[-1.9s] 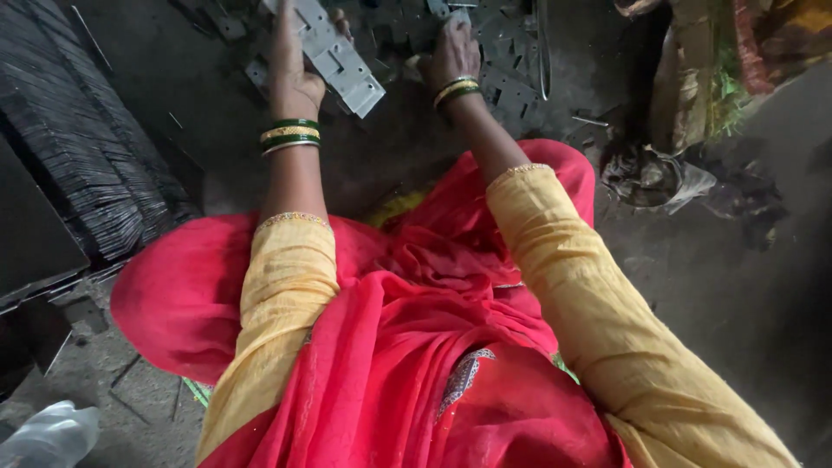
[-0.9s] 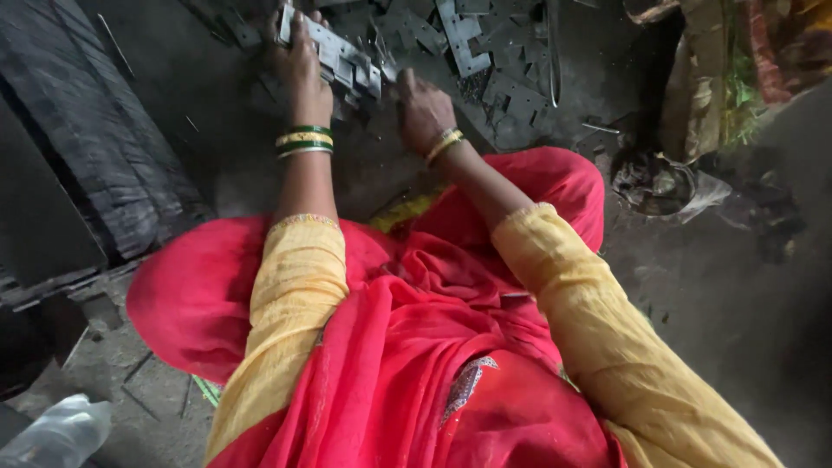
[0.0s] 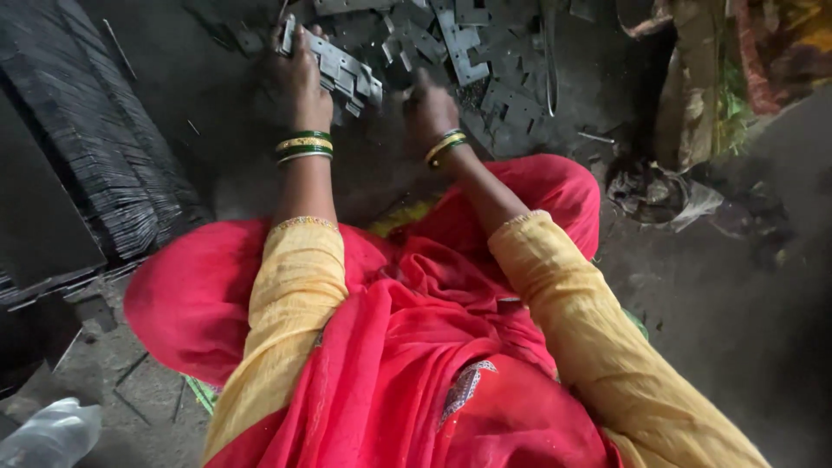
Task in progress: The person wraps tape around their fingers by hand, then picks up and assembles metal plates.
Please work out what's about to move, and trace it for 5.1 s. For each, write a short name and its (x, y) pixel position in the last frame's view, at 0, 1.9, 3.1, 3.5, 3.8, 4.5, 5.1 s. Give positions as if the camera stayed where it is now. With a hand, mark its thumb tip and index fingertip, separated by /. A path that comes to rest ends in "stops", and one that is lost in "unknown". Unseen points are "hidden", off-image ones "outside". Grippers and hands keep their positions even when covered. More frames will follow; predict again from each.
stack of notched metal plates: (334, 65) (339, 73) (343, 73) (342, 81) (332, 84) (254, 79) (350, 115)
left hand: (298, 25)/(290, 15) outside/(321, 21) (301, 6)/outside (307, 16)/(330, 10) (322, 44)/(310, 28) (273, 98)/(234, 83) (338, 112)/(343, 113)
right hand: (406, 94)/(412, 69) (396, 4)/outside (405, 39)/(397, 25) (401, 94)/(396, 61) (362, 109)/(356, 85) (295, 117)/(278, 97) (366, 128)/(353, 97)

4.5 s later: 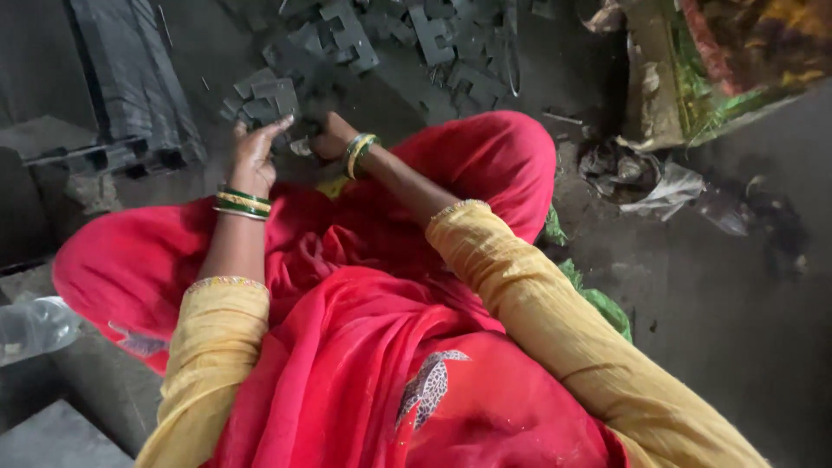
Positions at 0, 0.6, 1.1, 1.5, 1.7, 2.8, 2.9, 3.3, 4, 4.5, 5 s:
stack of notched metal plates: (276, 110) (362, 145) (357, 153) (370, 167) (380, 167) hidden hidden hidden hidden hidden hidden
stack of notched metal plates: hidden hidden hidden hidden hidden hidden hidden (330, 109) (318, 150) (337, 154) (323, 135)
left hand: (290, 127)/(259, 113) (351, 142)/(355, 143) (350, 154)/(334, 135) (367, 167)/(360, 144) (365, 174)/(371, 161) unknown
right hand: (309, 144)/(296, 127) (375, 157)/(365, 129) (387, 167)/(376, 131) (388, 173)/(393, 131) (389, 172)/(389, 139) (387, 153)/(391, 113) (384, 151)/(383, 110) (387, 151)/(390, 117) (437, 144)/(439, 116) (408, 155)/(399, 129) (421, 153)/(424, 134)

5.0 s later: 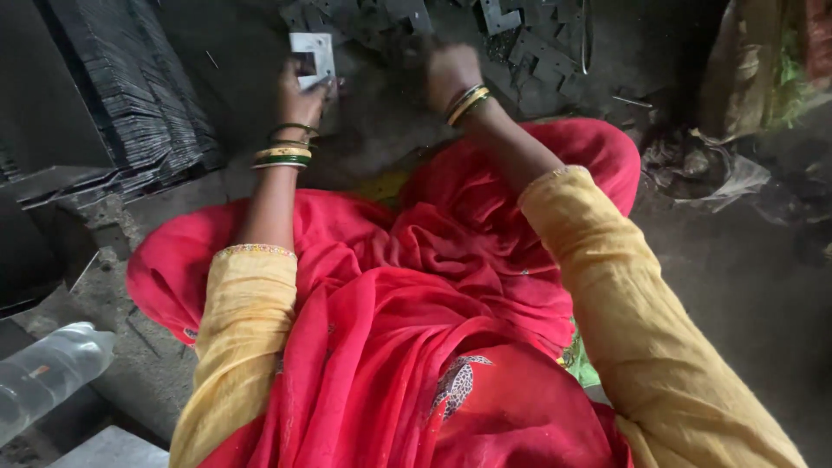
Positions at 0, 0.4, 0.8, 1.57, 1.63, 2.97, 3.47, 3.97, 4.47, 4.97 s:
stack of notched metal plates: (316, 60) (323, 52) (307, 49) (274, 36) (273, 37) (289, 32) (279, 31) (293, 32) (301, 33) (291, 41)
notched metal plate: hidden hidden hidden hidden hidden hidden outside (372, 57) (368, 57) (364, 65)
left hand: (331, 81)/(312, 67) (330, 52)/(318, 31) (314, 41)/(297, 22) outside outside outside outside (266, 4)/outside (273, 6)/(291, 32) (264, 10)/(267, 1)
right hand: (431, 83)/(434, 59) (407, 36)/(405, 28) (418, 20)/outside (386, 45)/outside (396, 34)/outside unknown

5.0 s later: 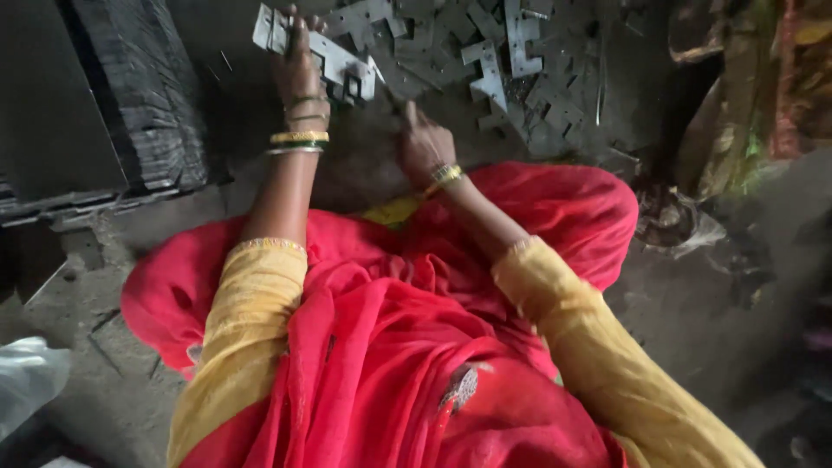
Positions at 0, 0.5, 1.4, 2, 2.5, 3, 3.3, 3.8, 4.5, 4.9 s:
stack of notched metal plates: (318, 52) (320, 49) (326, 70) (322, 61) (327, 64) (324, 59) (329, 62) (329, 64) (328, 67) (314, 76)
notched metal plate: (386, 86) (445, 48) (425, 97) (391, 94) (433, 95) (385, 112) (385, 115) (432, 99) hidden hidden
left hand: (299, 19)/(302, 11) (306, 30)/(307, 21) (306, 25)/(322, 31) (301, 20)/(302, 10) (321, 34)/(312, 26) (322, 37)/(300, 25) (325, 38)/(301, 27) (322, 34)/(299, 27) (332, 36)/(310, 24) (294, 11)/(304, 20)
right hand: (405, 136)/(410, 103) (427, 119)/(450, 89) (419, 149)/(427, 117) (409, 145)/(409, 123) (428, 128)/(422, 114) (410, 144)/(411, 118) (411, 143)/(414, 124) (420, 121)/(413, 119) (389, 91)/(384, 77) (449, 53)/(446, 34)

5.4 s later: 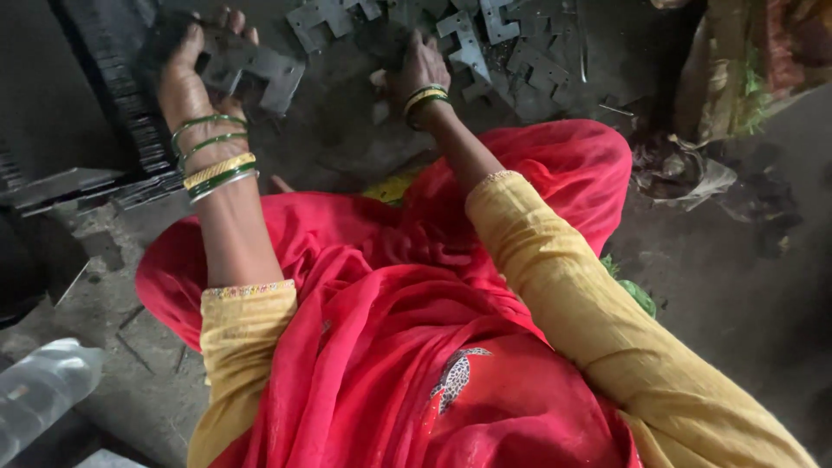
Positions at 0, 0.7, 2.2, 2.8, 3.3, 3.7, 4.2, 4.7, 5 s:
stack of notched metal plates: (234, 62) (270, 86) hidden hidden hidden hidden hidden hidden hidden
E-shaped metal plate: hidden hidden hidden (415, 71) (368, 60) (360, 62) (356, 73) (354, 76) (354, 84)
notched metal plate: hidden hidden hidden hidden hidden (465, 30) (383, 45) (393, 60) (411, 44)
left hand: (193, 28)/(203, 16) (228, 33)/(254, 36) outside (381, 77)/(363, 52) (340, 47)/(348, 62) (334, 49)/(334, 76) (319, 54)/(315, 67) (313, 50)/(307, 61) (326, 76)/(314, 85)
right hand: (386, 67)/(414, 39) (442, 66)/(466, 31) (432, 74)/(476, 33) (430, 78)/(439, 59) (512, 30)/(522, 10) (456, 56)/(468, 46) (418, 98)/(409, 70) (416, 103)/(413, 82) (426, 86)/(435, 78)

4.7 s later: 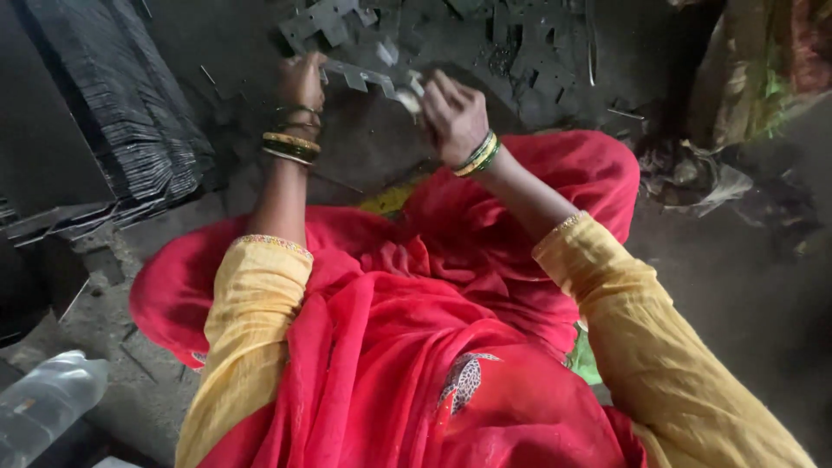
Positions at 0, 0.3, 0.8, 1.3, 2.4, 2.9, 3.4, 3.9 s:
E-shaped metal plate: (356, 75) (357, 83) (362, 102) (362, 102) (362, 102) hidden hidden hidden
notched metal plate: (394, 60) (414, 43) (449, 34) (451, 29) (447, 25) (450, 22) (457, 16) (456, 9)
notched metal plate: (320, 18) (320, 18) (338, 13) hidden hidden hidden hidden hidden
left hand: (316, 49)/(310, 60) (329, 75)/(317, 84) (320, 24)/(314, 5) (325, 16)/(309, 2) (321, 69)/(303, 40) outside outside (332, 13)/outside
right hand: (417, 103)/(414, 82) (429, 85)/(438, 76) (441, 66)/(450, 65) (441, 63)/(452, 62) (438, 58)/(446, 55) (437, 60)/(449, 57) (441, 56)/(453, 53) (443, 60)/(455, 45)

